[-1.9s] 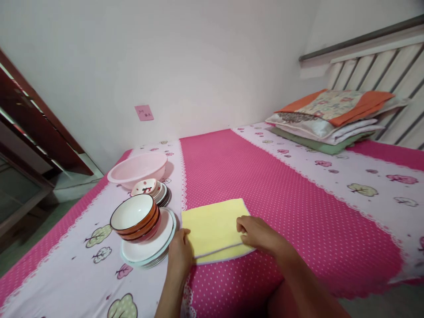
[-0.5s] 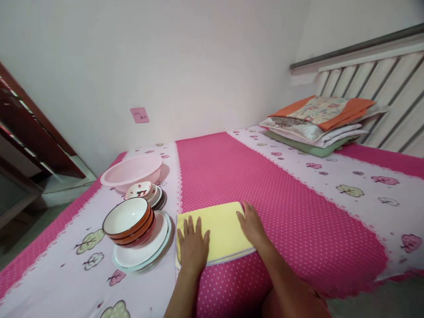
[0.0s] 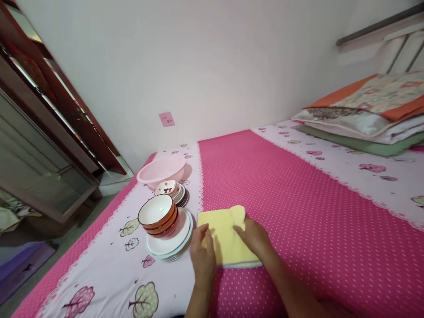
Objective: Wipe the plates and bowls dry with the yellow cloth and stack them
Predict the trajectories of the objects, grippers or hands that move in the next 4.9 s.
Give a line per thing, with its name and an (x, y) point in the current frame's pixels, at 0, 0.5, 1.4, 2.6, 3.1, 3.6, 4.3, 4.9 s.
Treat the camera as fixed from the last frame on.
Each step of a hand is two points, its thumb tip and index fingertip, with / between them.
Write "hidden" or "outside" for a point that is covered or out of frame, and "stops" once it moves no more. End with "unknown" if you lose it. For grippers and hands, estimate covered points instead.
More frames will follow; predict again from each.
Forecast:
yellow cloth with lilac edging: (224, 236) (223, 237) (223, 237) (240, 250) (245, 250) (244, 230) (249, 225) (250, 223)
small orange bowl with white inside: (156, 212) (156, 212) hidden (230, 221) (220, 228) (208, 229) (201, 229) (212, 202)
left hand: (207, 230)/(209, 224) (136, 226)/(132, 230) unknown
right hand: (236, 226)/(239, 219) (236, 223)/(239, 221) (235, 223)/(238, 222) (238, 225)/(237, 226) (235, 222)/(238, 220) (254, 204)/(251, 209) (258, 205)/(255, 203) (270, 199)/(266, 197)

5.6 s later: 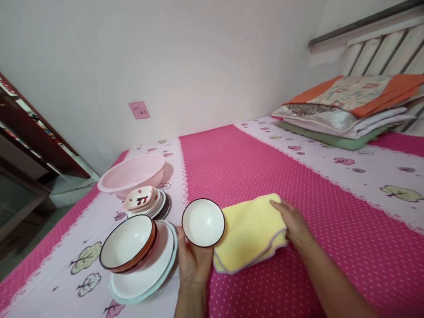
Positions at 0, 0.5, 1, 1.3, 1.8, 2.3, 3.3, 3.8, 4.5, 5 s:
yellow cloth with lilac edging: (250, 232) (265, 212) (210, 246) (216, 257) (276, 193) (229, 215) (224, 221) (232, 225) (230, 270) (221, 254)
small orange bowl with white inside: (203, 223) (208, 225) (194, 227) (202, 220) (200, 224) (198, 227) (201, 220) (203, 225) (206, 224) (194, 226)
left hand: (182, 224)/(186, 212) (189, 224)/(189, 213) (190, 223)/(196, 216) (193, 225)/(199, 215) (184, 223)/(184, 214) (190, 224)/(194, 217) (193, 223)/(205, 215) (208, 229)/(194, 214) (199, 225)/(200, 215) (177, 223)/(186, 211)
right hand: (272, 200)/(270, 200) (272, 194)/(269, 193) (209, 222)/(207, 219) (209, 232)/(207, 233) (285, 175)/(280, 172) (206, 237)/(199, 232) (203, 237)/(197, 229) (205, 233)/(197, 226) (211, 247)/(204, 244) (202, 249)/(198, 209)

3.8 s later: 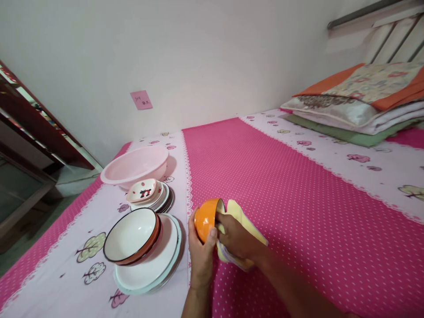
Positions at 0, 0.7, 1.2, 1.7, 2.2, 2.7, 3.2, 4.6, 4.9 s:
yellow cloth with lilac edging: (238, 221) (236, 267) (228, 252) (234, 240) (220, 204) (226, 226) (232, 220) (246, 199) (232, 232)
small orange bowl with white inside: (209, 220) (211, 219) (198, 220) (204, 221) (203, 224) (197, 220) (204, 215) (224, 229) (227, 236)
left hand: (214, 225)/(199, 209) (204, 220)/(205, 210) (181, 217)/(191, 206) (188, 217)/(196, 206) (191, 216)/(200, 207) (181, 218)/(192, 206) (196, 219)/(201, 209) (232, 233)/(221, 209) unknown
right hand: (210, 229)/(202, 221) (216, 242)/(209, 240) (208, 246)/(203, 204) (222, 217)/(217, 213) (234, 210)/(221, 193) (233, 213)/(231, 185) (212, 233)/(203, 231) (255, 195)/(246, 193) (242, 213)/(223, 210)

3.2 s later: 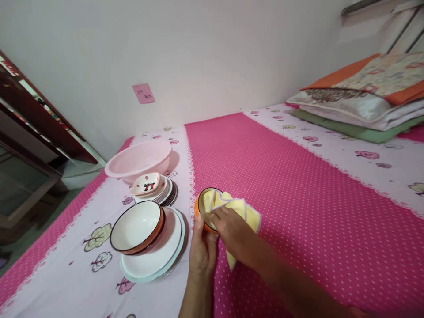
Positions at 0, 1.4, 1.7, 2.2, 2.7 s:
yellow cloth with lilac edging: (236, 214) (252, 192) (237, 225) (232, 229) (234, 234)
small orange bowl with white inside: (208, 208) (228, 222) (230, 229) (235, 242) (241, 257)
left hand: (199, 212)/(205, 203) (236, 227)/(224, 203) unknown
right hand: (215, 226)/(207, 224) (262, 189)/(251, 187) (248, 206)/(228, 203) (239, 221)/(225, 207) (228, 226)/(229, 230)

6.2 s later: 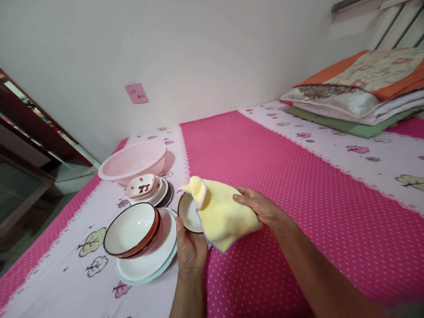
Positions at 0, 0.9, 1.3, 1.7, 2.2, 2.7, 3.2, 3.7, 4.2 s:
yellow cloth with lilac edging: (222, 214) (239, 215) (220, 222) (222, 223) (234, 255) (212, 255) (227, 254) hidden hidden
small orange bowl with white inside: (191, 213) (205, 209) (200, 206) (207, 208) (216, 212) (213, 211) (210, 210) (216, 212) (206, 213)
left hand: (176, 213)/(183, 198) (189, 212)/(194, 200) (194, 212)/(206, 202) unknown
right hand: (231, 197)/(223, 195) (231, 209)/(229, 196) (213, 221)/(206, 211) (213, 217)/(204, 209) (207, 217)/(203, 207) (207, 223)/(201, 205) (205, 221)/(202, 212) unknown

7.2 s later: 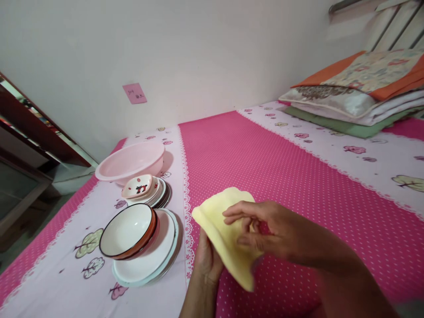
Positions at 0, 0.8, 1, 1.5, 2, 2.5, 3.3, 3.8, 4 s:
yellow cloth with lilac edging: (227, 230) (226, 229) (228, 228) (233, 223) (223, 224) (237, 218) (232, 218) stops
small orange bowl with white inside: hidden (225, 248) (227, 245) (220, 226) (210, 215) (223, 216) (216, 215) (214, 212) (218, 220)
left hand: (209, 215)/(226, 212) (224, 222)/(233, 218) (223, 221)/(231, 215) (213, 219)/(224, 211) (200, 217)/(209, 208) (221, 227)/(220, 205) (226, 229)/(213, 205) (222, 223)/(213, 206) (225, 225)/(211, 202)
right hand: (237, 234)/(223, 216) (222, 226)/(221, 225) (222, 225)/(222, 223) (232, 218)/(220, 210) (217, 207)/(212, 200) (232, 205)/(221, 199) (224, 204)/(218, 199) (225, 204)/(218, 198) (232, 207)/(218, 201)

